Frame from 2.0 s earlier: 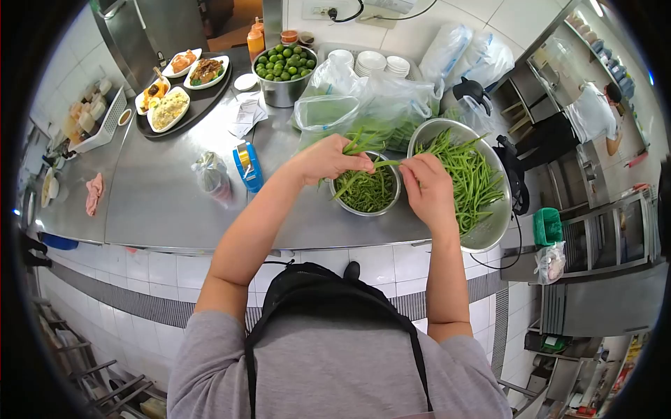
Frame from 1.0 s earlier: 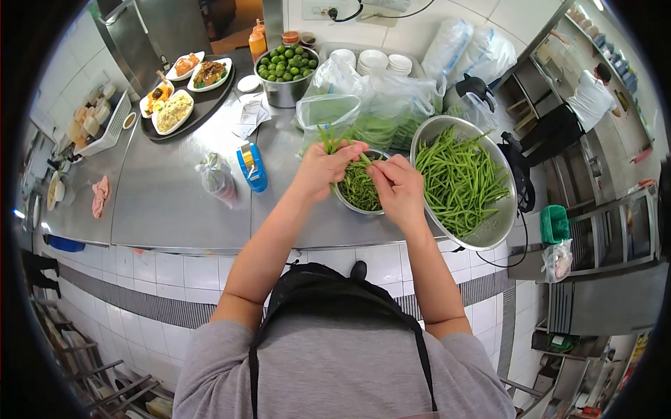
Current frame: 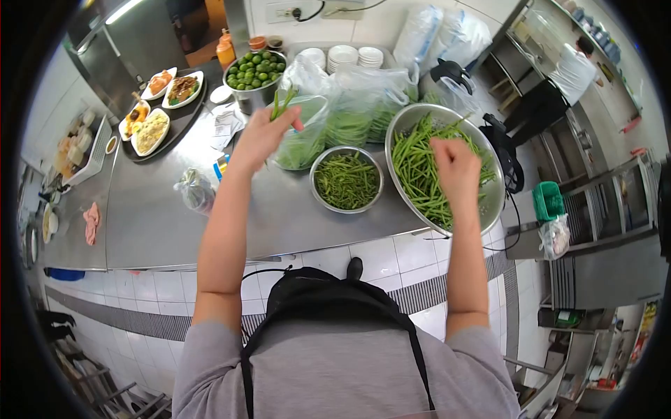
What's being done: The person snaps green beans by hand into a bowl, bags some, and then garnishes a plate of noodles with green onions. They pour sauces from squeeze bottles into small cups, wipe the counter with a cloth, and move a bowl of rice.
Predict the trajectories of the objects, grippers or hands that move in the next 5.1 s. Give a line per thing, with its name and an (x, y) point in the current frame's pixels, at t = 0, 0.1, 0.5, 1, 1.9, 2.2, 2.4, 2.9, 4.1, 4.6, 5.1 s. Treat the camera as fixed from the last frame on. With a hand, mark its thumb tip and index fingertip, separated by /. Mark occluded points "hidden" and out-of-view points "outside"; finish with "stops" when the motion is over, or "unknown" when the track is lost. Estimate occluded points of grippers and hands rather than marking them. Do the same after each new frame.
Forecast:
bunch of green beans: (279, 108) (303, 138) (343, 183) (341, 179) (330, 181) (334, 180) (331, 185) hidden (301, 180) (297, 185) (306, 178)
left hand: (298, 110)/(293, 125) (323, 128)/(332, 137) (361, 179)/(366, 194) (343, 182)/(336, 178) (321, 187)/(318, 177) (318, 186)/(319, 177) (317, 184)/(316, 175) (303, 188)/(302, 185) (303, 162)/(309, 139) (307, 178)/(294, 181) (316, 165)/(302, 174)
right hand: (434, 142)/(436, 142) (442, 135)/(443, 130) (381, 160)/(375, 148) (359, 178)/(355, 164) (345, 179)/(338, 160) (351, 177)/(351, 176) (345, 191)/(345, 186) (348, 177)/(347, 169) (325, 199)/(323, 202) (325, 195)/(323, 193) (367, 163)/(363, 164)

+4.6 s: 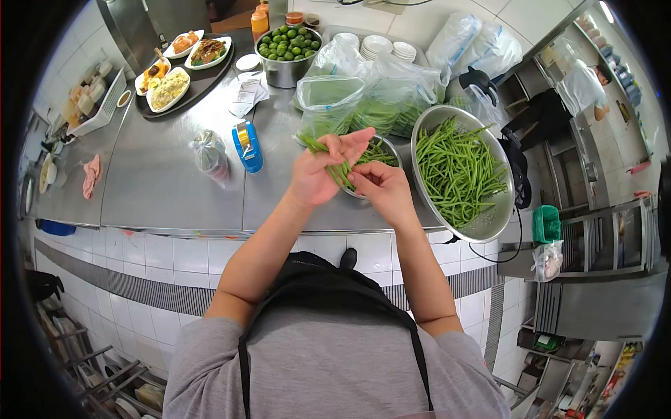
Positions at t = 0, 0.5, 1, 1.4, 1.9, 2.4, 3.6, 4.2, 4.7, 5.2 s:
bunch of green beans: (329, 159) (337, 154) (336, 145) (343, 142) (327, 142) (319, 142) (363, 151) (339, 152) (343, 156) (350, 140)
left hand: (340, 154)/(327, 154) (349, 143)/(333, 150) (347, 130)/(333, 137) (351, 129)/(337, 136) (338, 130)/(325, 135) (329, 137)/(330, 133) (375, 157)/(370, 169) (349, 150)/(347, 161) (358, 154)/(357, 166) (361, 122)/(358, 141)
right hand: (352, 175)/(349, 173) (398, 150)/(394, 151) (393, 143)/(386, 142) (388, 145)/(383, 145) (378, 154)/(379, 149) (461, 146)/(463, 141) (398, 148)/(394, 145) (373, 162)/(371, 154) (383, 141)/(382, 140) (369, 165)/(366, 160)

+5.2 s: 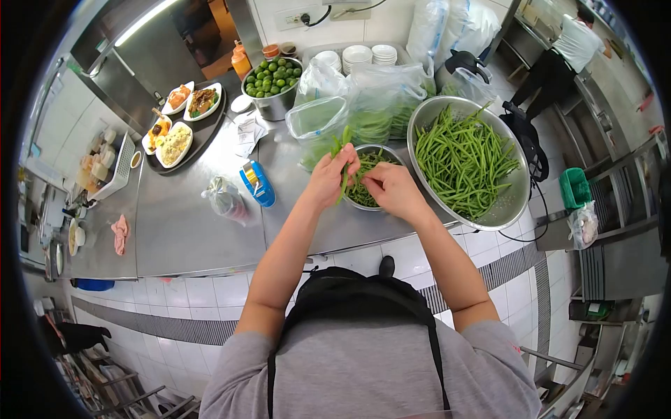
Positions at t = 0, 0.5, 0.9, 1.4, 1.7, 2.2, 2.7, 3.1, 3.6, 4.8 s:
bunch of green beans: (342, 159) (340, 157) (344, 162) (332, 156) (325, 160) (322, 159) (378, 152) (347, 163) (349, 169) (325, 161)
left hand: (347, 140)/(350, 159) (338, 131)/(350, 151) (343, 142)/(352, 155) (322, 133)/(335, 147) (309, 135)/(323, 149) (332, 142)/(338, 138) (397, 140)/(404, 149) (371, 158)/(374, 159) (363, 174)/(363, 178) (343, 146)/(343, 151)
right hand: (367, 178)/(364, 174) (364, 173)/(363, 173) (372, 174)/(373, 170) (363, 179)/(363, 179) (377, 178)/(374, 166) (455, 163)/(450, 154) (424, 165)/(417, 150) (394, 164)/(393, 138) (384, 174)/(379, 167) (382, 157)/(375, 158)

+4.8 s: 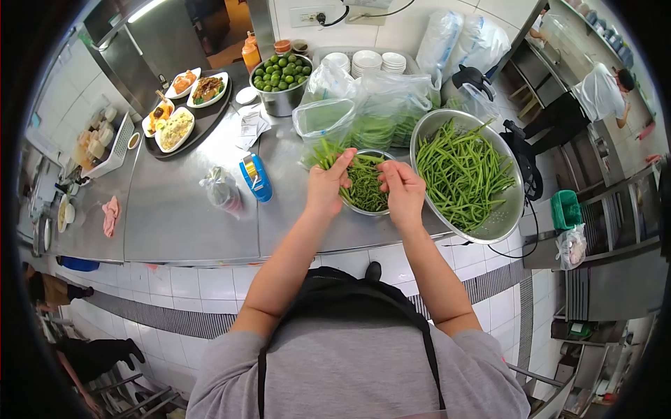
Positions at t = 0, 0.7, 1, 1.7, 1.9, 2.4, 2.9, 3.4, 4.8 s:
bunch of green beans: (329, 161) (327, 160) (328, 159) (337, 163) (333, 161) (333, 174) (355, 176) (392, 167) (337, 166)
left hand: (349, 148)/(349, 154) (349, 150)/(348, 155) (346, 149)/(346, 154) (358, 150)/(361, 150) (358, 150)/(356, 148) (337, 158)/(343, 154) (370, 165)/(376, 163) (408, 171)/(406, 170) (356, 158)/(356, 160)
right hand: (386, 162)/(379, 163) (381, 163)/(384, 161) (378, 177)/(379, 173) (386, 157)/(385, 161) (378, 179)/(379, 177) (462, 180)/(459, 173) (439, 198)/(438, 189) (415, 164)/(414, 159) (373, 185)/(371, 181)

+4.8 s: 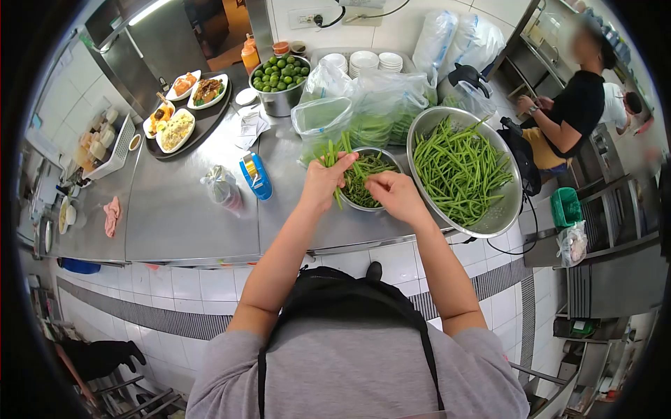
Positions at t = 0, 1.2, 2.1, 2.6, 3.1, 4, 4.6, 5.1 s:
bunch of green beans: (334, 162) (326, 176) (324, 174) (387, 150) (372, 170) (330, 167) (327, 172) (312, 177)
left hand: (353, 154)/(354, 156) (331, 164)/(333, 162) (340, 169)/(343, 165) (394, 143)/(396, 138) (376, 174)/(367, 172) (338, 156)/(346, 160) (336, 157)/(343, 162) (305, 161)/(311, 165)
right hand: (370, 180)/(369, 176) (438, 145)/(438, 143) (438, 168)/(438, 166) (417, 144)/(415, 141) (391, 177)/(391, 174) (364, 173)/(363, 173) (362, 179)/(359, 188) (401, 156)/(390, 157)

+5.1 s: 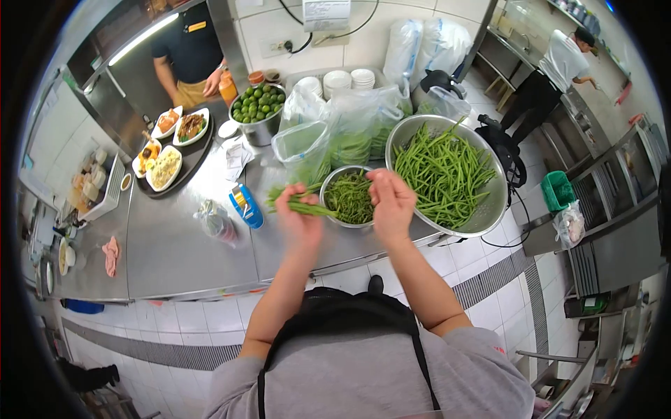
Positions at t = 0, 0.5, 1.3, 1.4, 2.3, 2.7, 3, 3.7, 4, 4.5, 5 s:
bunch of green beans: (298, 202) (289, 206) (358, 183) (336, 192) (263, 240) (282, 279) (270, 312) (283, 218) (290, 104) (263, 108) (283, 108)
clear zip bag of green beans: (303, 152) (303, 152) (303, 152) (303, 152) (303, 152) (303, 152) (303, 152) (303, 152) (300, 160) (308, 159) (284, 163)
left hand: (289, 187)/(295, 191) (283, 185)/(289, 184) (353, 187)/(358, 173) (342, 194)/(340, 188) (260, 222)/(271, 228) (254, 271)/(263, 269) (263, 303)/(240, 282) (267, 295)/(241, 267) (276, 143)/(278, 140) (273, 177)/(273, 175) (266, 129)/(261, 131)
right hand: (378, 171)/(367, 174) (455, 166)/(454, 170) (383, 171)/(383, 166) (356, 174)/(352, 173) (303, 242)/(303, 249) (334, 230)/(329, 229) (310, 264)/(297, 246) (279, 182)/(274, 203) (276, 83)/(277, 94) (246, 96)/(251, 109) (260, 108)/(266, 108)

